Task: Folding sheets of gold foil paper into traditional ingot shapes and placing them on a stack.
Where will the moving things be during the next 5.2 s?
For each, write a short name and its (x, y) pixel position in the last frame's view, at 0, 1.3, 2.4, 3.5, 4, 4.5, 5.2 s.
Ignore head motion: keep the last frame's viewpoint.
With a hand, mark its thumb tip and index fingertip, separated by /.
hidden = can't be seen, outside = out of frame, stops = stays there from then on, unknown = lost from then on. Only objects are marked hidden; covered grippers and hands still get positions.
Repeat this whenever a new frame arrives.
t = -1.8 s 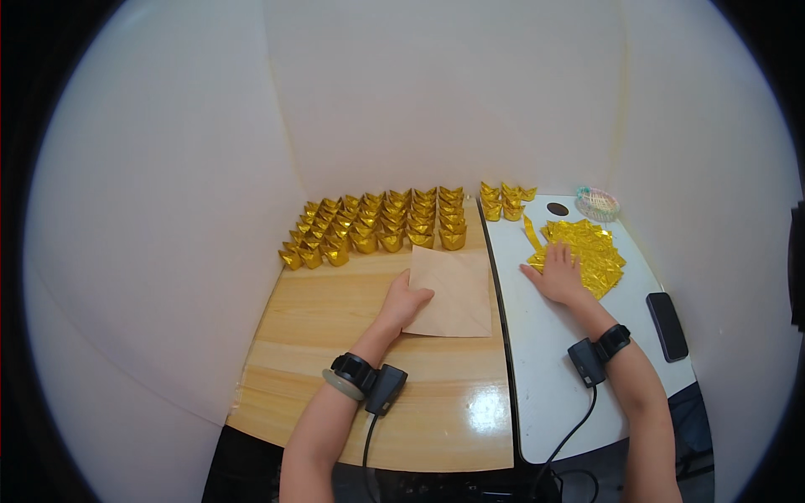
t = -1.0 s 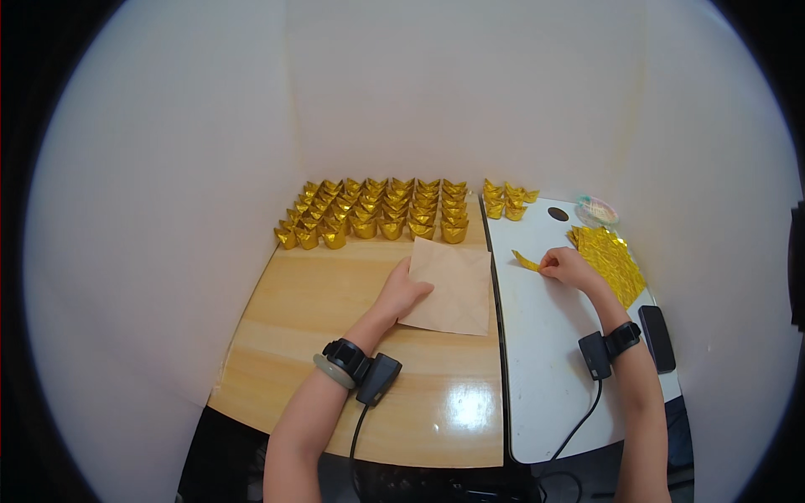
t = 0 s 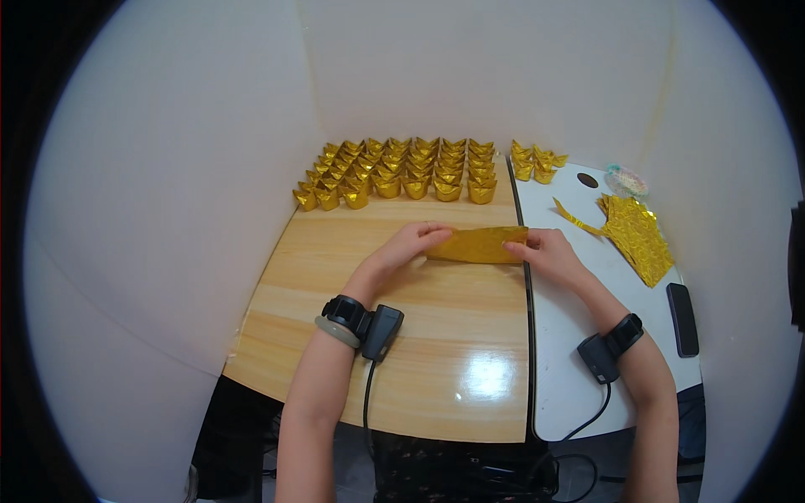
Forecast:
gold foil sheet with tan backing: (478, 245) (473, 244) (468, 257) (480, 280) (470, 268) (476, 256) (469, 274)
left hand: (445, 225)/(454, 231) (459, 254)/(457, 248) (440, 251)/(438, 216) (447, 279)/(458, 264) (450, 281)/(460, 252) (453, 269)/(452, 254) (450, 287)/(456, 261)
right hand: (510, 247)/(515, 248) (497, 272)/(492, 248) (498, 277)/(490, 253) (510, 290)/(497, 275) (496, 270)/(498, 254) (502, 262)/(501, 249) (489, 312)/(486, 252)

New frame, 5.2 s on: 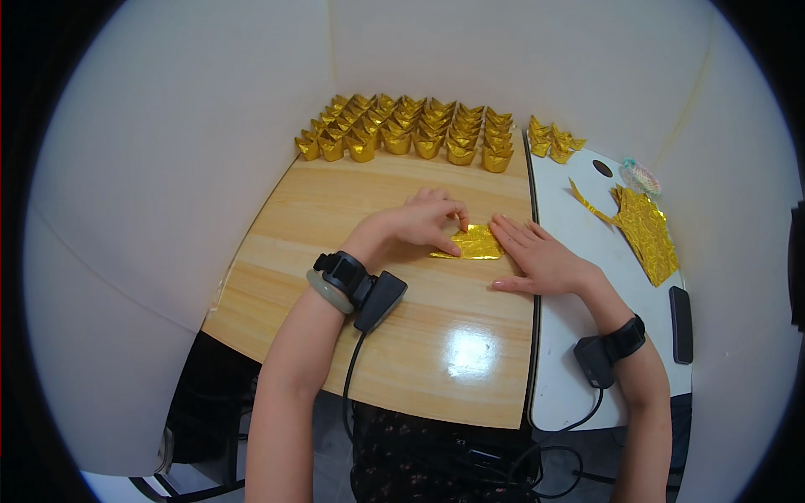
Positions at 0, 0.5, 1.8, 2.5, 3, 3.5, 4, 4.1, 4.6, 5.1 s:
gold foil sheet with tan backing: (475, 244) (480, 240) (480, 247) (496, 254) (488, 252) (483, 249) (482, 238) (484, 237) (474, 232) (473, 242)
left hand: (454, 255)/(463, 229) (451, 259)/(459, 229) (469, 233)/(474, 226) (472, 251)/(494, 246) (476, 250)/(487, 241) (473, 236)/(472, 229) (470, 257)/(478, 222) (471, 247)/(478, 222) (469, 218)/(474, 216) (471, 230)/(472, 229)
right hand: (494, 287)/(497, 224) (497, 257)/(503, 210) (500, 241)/(496, 231) (515, 263)/(506, 237) (503, 252)/(497, 238) (494, 252)/(498, 240) (495, 254)/(501, 234) (497, 252)/(503, 232) (496, 255)/(498, 238) (496, 251)/(504, 230)

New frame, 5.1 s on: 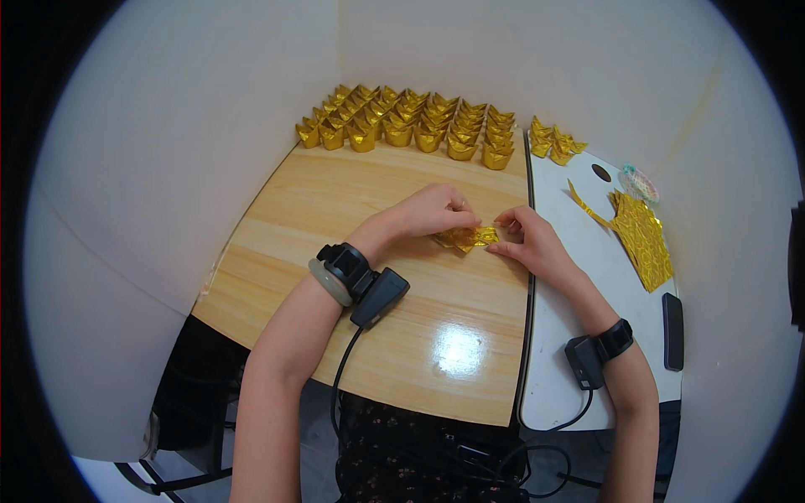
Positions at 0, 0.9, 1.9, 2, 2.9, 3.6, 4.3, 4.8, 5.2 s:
gold foil sheet with tan backing: (469, 238) (472, 247) (482, 235) (474, 249) (470, 247) (485, 230) (488, 205) (489, 216) (493, 214)
left hand: (467, 225)/(469, 224) (477, 239)/(483, 219) (467, 222)/(469, 221) (458, 225)/(466, 230) (456, 265)/(462, 234) (483, 224)/(485, 210) (483, 187)/(483, 190) (489, 213)/(491, 206) (488, 227)/(502, 209)
right hand: (491, 247)/(501, 227) (488, 252)/(497, 230) (506, 243)/(496, 230) (501, 259)/(487, 249) (479, 255)/(488, 237) (488, 232)/(491, 230) (500, 214)/(494, 206) (502, 223)/(501, 200) (507, 221)/(505, 199)

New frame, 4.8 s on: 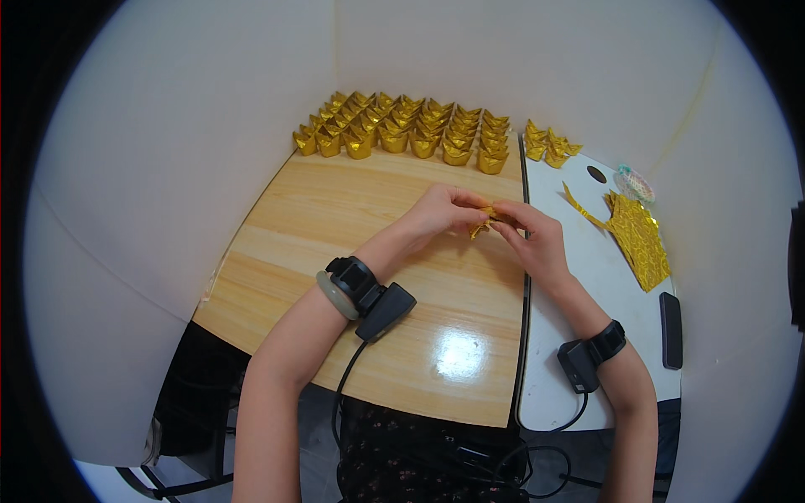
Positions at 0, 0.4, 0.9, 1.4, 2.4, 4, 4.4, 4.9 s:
gold foil sheet with tan backing: (484, 220) (489, 218) (492, 213) (489, 222) (491, 216) (498, 210) (503, 209) (506, 209)
left hand: (485, 217)/(487, 210) (484, 231)/(498, 212) (481, 210)/(491, 208) (481, 208)/(492, 210) (485, 207)/(491, 198) (486, 203)/(486, 195) (485, 195)/(482, 183) (493, 206)/(500, 188)
right hand: (497, 227)/(496, 204) (503, 224)/(500, 203) (514, 218)/(507, 202) (512, 225)/(505, 219) (506, 223)/(499, 208) (513, 208)/(495, 203) (523, 202)/(504, 199) (520, 203)/(504, 203)

